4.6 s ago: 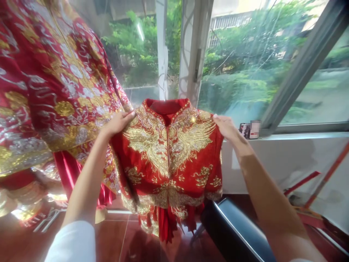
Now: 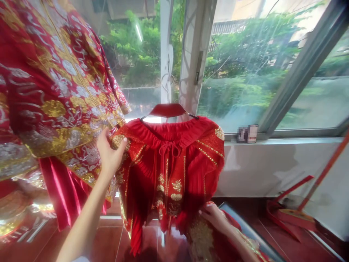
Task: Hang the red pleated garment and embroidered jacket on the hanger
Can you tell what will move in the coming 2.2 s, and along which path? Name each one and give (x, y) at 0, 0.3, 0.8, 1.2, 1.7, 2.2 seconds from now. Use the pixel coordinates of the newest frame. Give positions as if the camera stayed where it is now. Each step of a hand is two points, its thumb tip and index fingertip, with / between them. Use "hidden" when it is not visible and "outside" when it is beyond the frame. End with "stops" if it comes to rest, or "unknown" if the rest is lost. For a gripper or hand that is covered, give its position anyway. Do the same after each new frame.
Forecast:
red jacket with gold embroidery: (218, 240) (234, 241) (225, 249) stops
left hand: (125, 140)/(111, 130) (164, 161)/(159, 160) (154, 200)/(156, 204) (170, 161)/(170, 148) (159, 191)/(162, 190) (176, 210)/(175, 209)
right hand: (201, 209)/(209, 218) (200, 221)/(198, 223) (190, 179)/(186, 174) (180, 153)/(177, 143) (173, 189)/(181, 189) (183, 210)/(186, 215)

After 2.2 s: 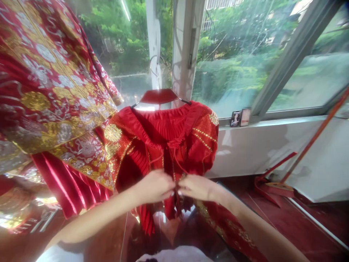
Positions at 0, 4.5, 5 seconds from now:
red pleated skirt: (165, 160) (167, 181) (164, 176)
left hand: (171, 190)/(170, 189) (110, 152)/(110, 146) unknown
right hand: (178, 190)/(180, 193) (224, 118)/(221, 127) (216, 120)/(217, 120)

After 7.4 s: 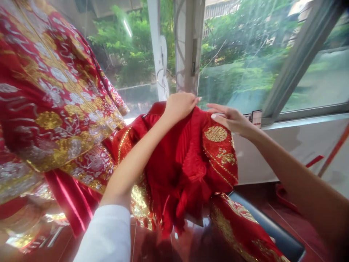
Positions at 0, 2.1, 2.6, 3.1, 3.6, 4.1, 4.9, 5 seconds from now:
red pleated skirt: (177, 164) (178, 171) (176, 167) (182, 169) (186, 167) (178, 170) (178, 160) (177, 160)
brown and black hanger: (161, 108) hidden (168, 108) stops

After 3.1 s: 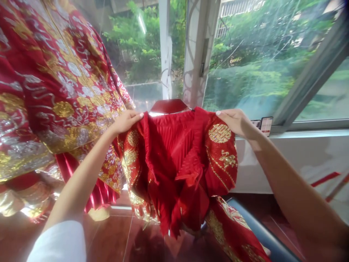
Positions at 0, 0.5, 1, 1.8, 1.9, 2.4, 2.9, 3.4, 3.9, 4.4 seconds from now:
red pleated skirt: (177, 164) (181, 163) (174, 165) (175, 156) (175, 155) (176, 155) (176, 156) (175, 154) stops
left hand: (144, 115)/(142, 122) (134, 119)/(131, 129) (131, 118)/(134, 125) (166, 163)/(167, 165) (165, 167)/(166, 164) (175, 182)/(166, 177) (168, 196)/(169, 195) (168, 201)/(171, 200) (158, 198)/(164, 198) (166, 183)/(166, 181)
right hand: (212, 114)/(218, 124) (217, 120)/(212, 116) (217, 113)/(219, 119) (179, 157)/(177, 149) (179, 161)/(177, 153) (192, 186)/(191, 184) (168, 192)/(170, 199) (170, 185)/(174, 192) (172, 169)/(173, 176) (175, 169)/(177, 169)

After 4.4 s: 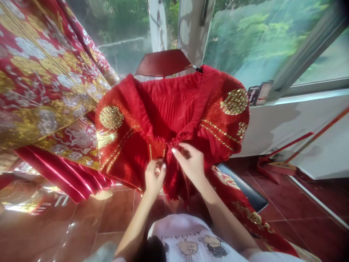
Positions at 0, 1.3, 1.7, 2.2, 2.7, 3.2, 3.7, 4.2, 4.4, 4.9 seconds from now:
red pleated skirt: (171, 131) (172, 133) (172, 134) (172, 132) (172, 134) (171, 133) (173, 131) (172, 134) (173, 138) (173, 143)
left hand: (164, 165)/(164, 162) (162, 170)/(163, 178) (168, 159)/(169, 161) (168, 160)/(170, 164) (170, 162)/(170, 167) (171, 161)/(173, 163) (173, 159)/(176, 159) (174, 160)/(175, 160) (162, 151)/(163, 152) (134, 118)/(138, 110)
right hand: (174, 149)/(176, 149) (170, 159)/(170, 158) (169, 165)/(167, 163) (172, 157)/(175, 154) (171, 162)/(173, 151) (176, 161)/(177, 151) (181, 159)/(173, 157) (176, 159)/(176, 157) (193, 150)/(191, 150) (215, 117)/(210, 121)

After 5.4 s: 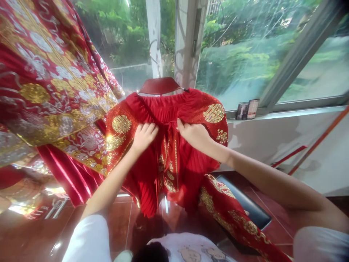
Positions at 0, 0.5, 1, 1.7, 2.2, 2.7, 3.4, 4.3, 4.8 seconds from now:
left hand: (156, 130)/(158, 131) (162, 131)/(163, 133) (161, 125)/(156, 126) (136, 111)/(139, 112) (161, 112)/(161, 116) (159, 116)/(160, 116) (151, 112)/(148, 115) (153, 119)/(149, 119) (135, 99)/(136, 101)
right hand: (184, 129)/(177, 121) (187, 128)/(183, 132) (177, 121)/(191, 128) (176, 127)/(174, 129) (166, 112)/(158, 106) (166, 111)/(162, 116) (173, 107)/(175, 108) (181, 112)/(180, 111) (203, 96)/(201, 101)

